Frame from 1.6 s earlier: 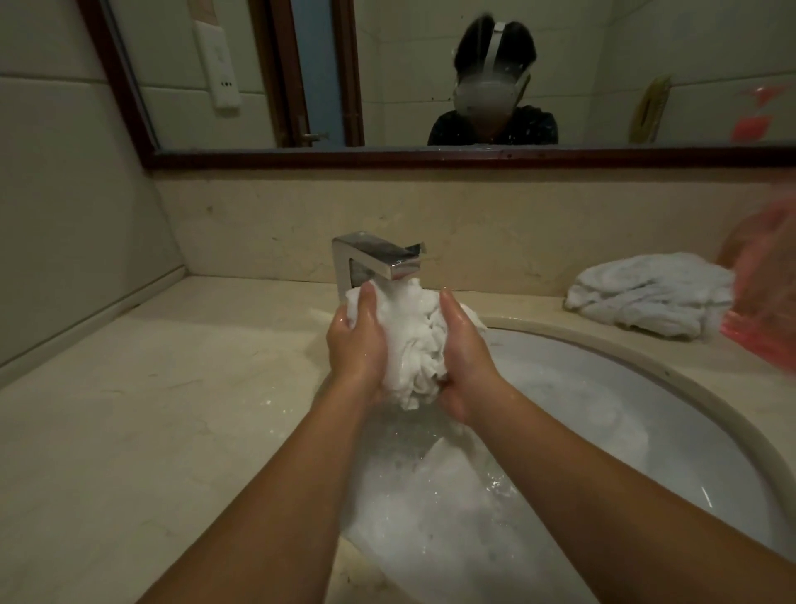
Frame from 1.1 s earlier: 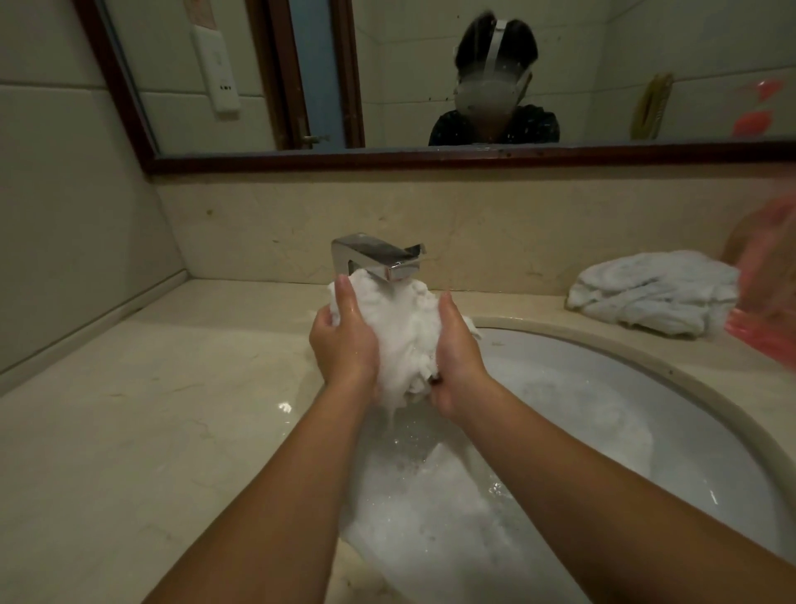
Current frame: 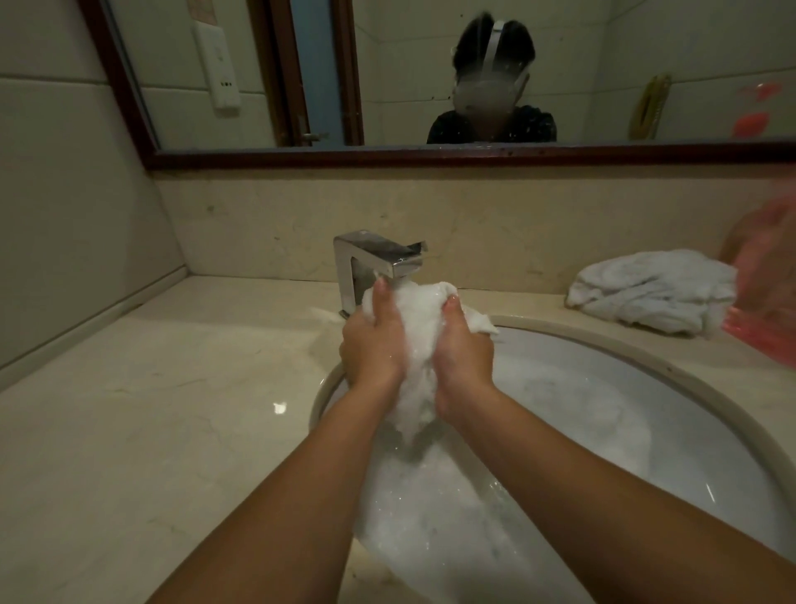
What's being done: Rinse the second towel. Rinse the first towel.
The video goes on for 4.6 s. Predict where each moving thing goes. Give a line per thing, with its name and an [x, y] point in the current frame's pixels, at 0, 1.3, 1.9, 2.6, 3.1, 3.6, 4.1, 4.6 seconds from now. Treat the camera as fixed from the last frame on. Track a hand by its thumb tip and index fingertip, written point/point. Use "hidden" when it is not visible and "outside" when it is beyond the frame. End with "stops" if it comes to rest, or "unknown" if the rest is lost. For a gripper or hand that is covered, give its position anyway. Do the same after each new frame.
white towel: [420, 336] [708, 353] outside stops
white towel: [435, 492] [435, 492] [435, 492] [517, 470] [538, 404] [466, 366] [454, 376] [495, 320]
left hand: [375, 277]/[391, 305] [731, 269]/[773, 325] [581, 340]/[577, 358] [504, 387]/[463, 405] [486, 306]/[508, 335] [392, 258]/[428, 293] [417, 163]/[435, 217] [406, 295]/[438, 337]
right hand: [447, 295]/[430, 316] outside/[794, 320] [667, 322]/[683, 309] [542, 451]/[542, 443] [535, 294]/[517, 301] [484, 274]/[478, 288] [451, 336]/[445, 324] [508, 214]/[498, 229]

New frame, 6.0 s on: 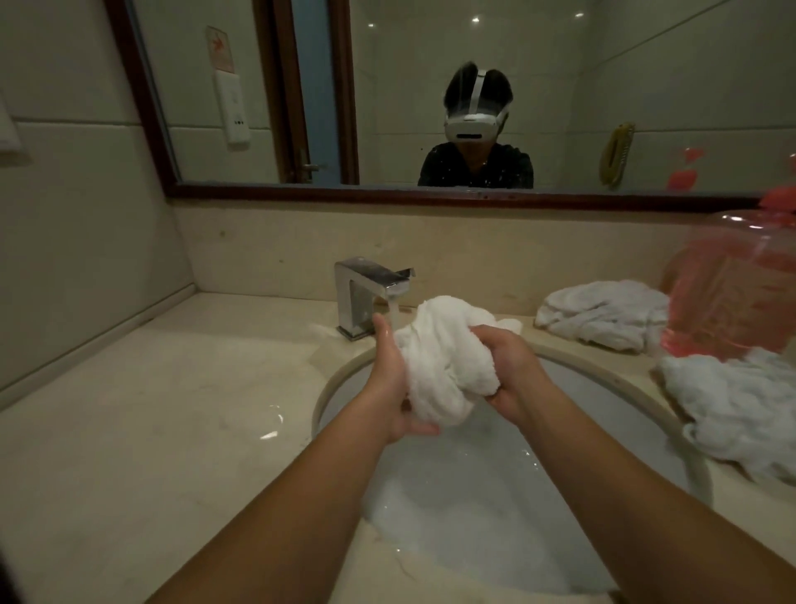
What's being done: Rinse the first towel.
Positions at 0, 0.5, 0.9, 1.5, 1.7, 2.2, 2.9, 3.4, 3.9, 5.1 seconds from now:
white towel: [445, 356] [415, 364] [417, 357] [418, 348] [415, 351] [422, 343] [416, 350] [415, 346] [418, 353] [410, 355]
left hand: [377, 311]/[437, 352] [390, 329]/[389, 339] [391, 324]/[391, 325] [389, 316]/[395, 326] [379, 310]/[384, 328] [386, 301]/[411, 328] [390, 301]/[386, 313] [409, 301]/[397, 309] [376, 332]/[400, 336] [361, 306]/[383, 319]
right hand: [459, 336]/[458, 330] [419, 322]/[430, 326] [429, 332]/[408, 343] [430, 338]/[428, 328] [429, 350]/[422, 358] [427, 330]/[416, 333] [422, 303]/[400, 328] [425, 344]/[398, 325] [446, 325]/[415, 326] [416, 305]/[425, 326]

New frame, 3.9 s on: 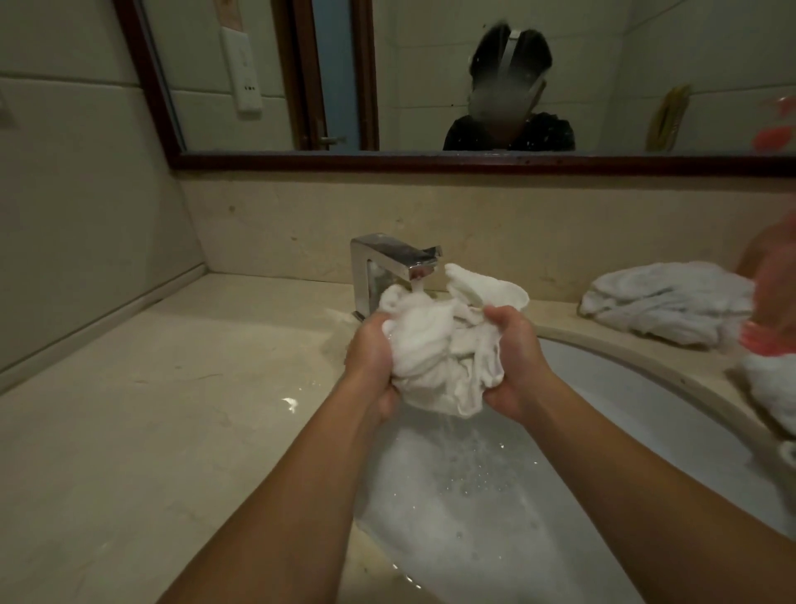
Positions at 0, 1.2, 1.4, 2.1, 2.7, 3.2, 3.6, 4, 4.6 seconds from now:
white towel: [445, 342] [436, 344] [434, 345] [432, 332] [437, 337] [438, 339] [435, 339] [438, 343] [427, 347]
left hand: [397, 318]/[425, 323] [380, 288]/[405, 303] [375, 287]/[404, 303] [377, 279]/[395, 286] [379, 277]/[387, 280] [382, 277]/[396, 289] [388, 275]/[416, 302] [415, 287]/[418, 300] [376, 279]/[402, 311]
right hand: [479, 311]/[442, 312] [445, 287]/[452, 311] [451, 297]/[458, 315] [435, 288]/[445, 300] [472, 290]/[420, 311] [470, 291]/[427, 306] [459, 291]/[445, 300] [457, 287]/[446, 302] [434, 303]/[460, 314]

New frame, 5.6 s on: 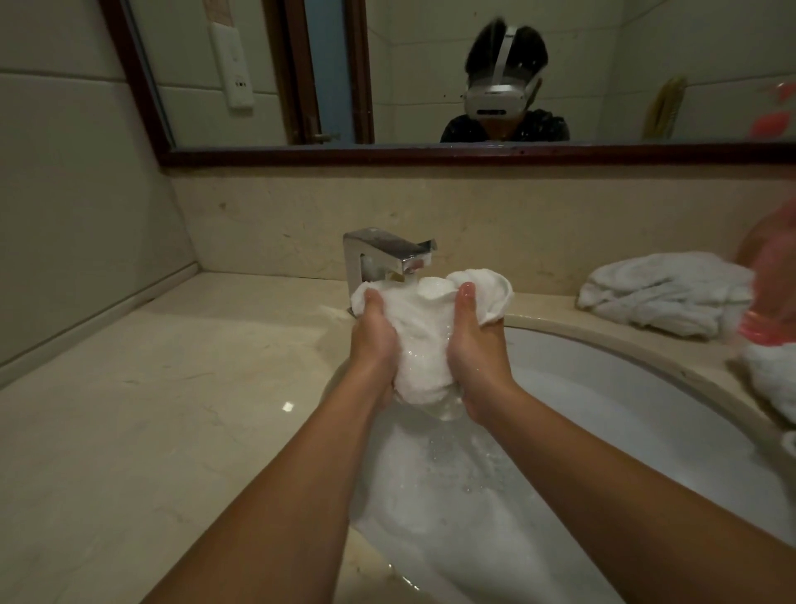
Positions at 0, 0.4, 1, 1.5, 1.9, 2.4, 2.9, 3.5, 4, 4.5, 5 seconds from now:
white towel: [424, 336] [425, 338] [425, 342] [427, 345] [427, 346] [428, 347] [427, 349] [426, 351] [433, 348] [426, 341] [439, 343]
left hand: [372, 291]/[411, 310] [369, 286]/[401, 305] [392, 282]/[404, 296] [401, 279]/[406, 295] [401, 279]/[405, 301] [400, 276]/[406, 303] [401, 280]/[405, 305] [401, 280]/[403, 306] [427, 312]/[417, 316] [418, 302]/[416, 306] [417, 328]/[418, 327]
right hand: [467, 274]/[462, 283] [460, 278]/[465, 293] [456, 291]/[469, 302] [454, 292]/[467, 305] [453, 295]/[469, 308] [453, 298]/[472, 310] [452, 299]/[473, 310] [451, 298]/[473, 309] [469, 283]/[442, 311] [440, 273]/[464, 293] [488, 281]/[443, 314]

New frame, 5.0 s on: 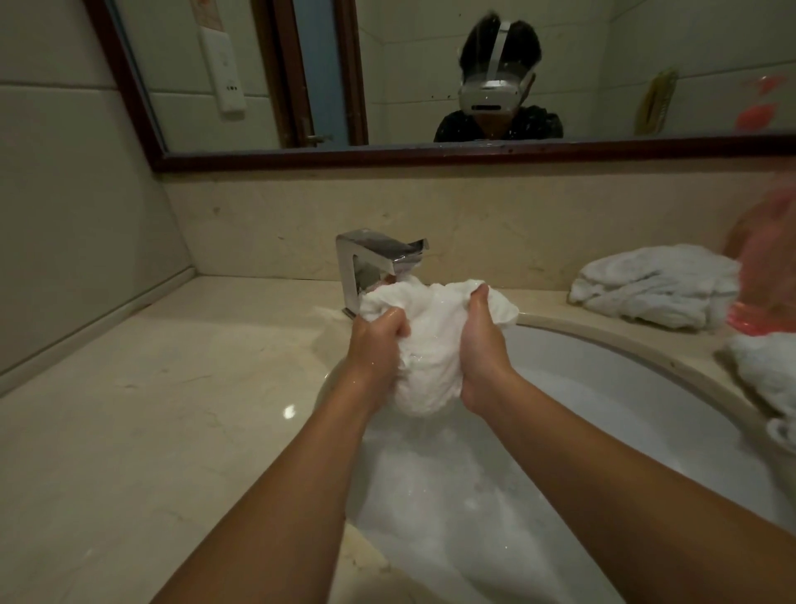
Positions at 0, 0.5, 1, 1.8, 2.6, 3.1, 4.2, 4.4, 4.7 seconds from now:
white towel: [432, 341] [430, 348] [410, 346] [427, 345] [436, 351] [448, 319] [430, 336] [424, 329] [424, 329]
left hand: [409, 328]/[410, 326] [393, 281]/[422, 305] [360, 275]/[396, 296] [397, 276]/[424, 313] [402, 283]/[414, 301] [378, 278]/[411, 302] [363, 278]/[409, 295] [354, 281]/[384, 294] [364, 270]/[406, 296]
right hand: [479, 279]/[436, 313] [473, 280]/[441, 286] [414, 285]/[430, 307] [441, 281]/[426, 312] [439, 298]/[414, 330] [474, 305]/[448, 296] [421, 290]/[469, 305] [439, 302]/[455, 308] [445, 303]/[432, 312]

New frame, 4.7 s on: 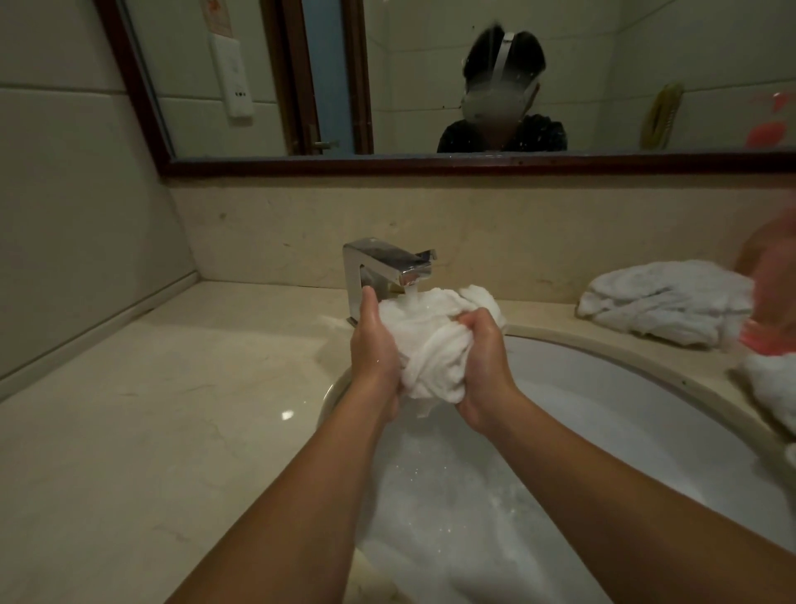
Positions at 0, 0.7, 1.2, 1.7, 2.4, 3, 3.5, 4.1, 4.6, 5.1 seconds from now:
left hand: [373, 281]/[413, 307] [377, 282]/[394, 295] [378, 282]/[400, 303] [389, 281]/[403, 303] [372, 288]/[434, 311] [407, 283]/[415, 308] [407, 287]/[417, 305] [383, 274]/[399, 302] [374, 301]/[423, 310] [377, 278]/[399, 291]
right hand: [454, 315]/[439, 323] [444, 312]/[447, 320] [444, 312]/[440, 325] [435, 309]/[451, 324] [473, 294]/[455, 318] [434, 288]/[443, 296] [459, 300]/[451, 306] [472, 303]/[462, 326] [454, 291]/[463, 296] [459, 295]/[465, 302]

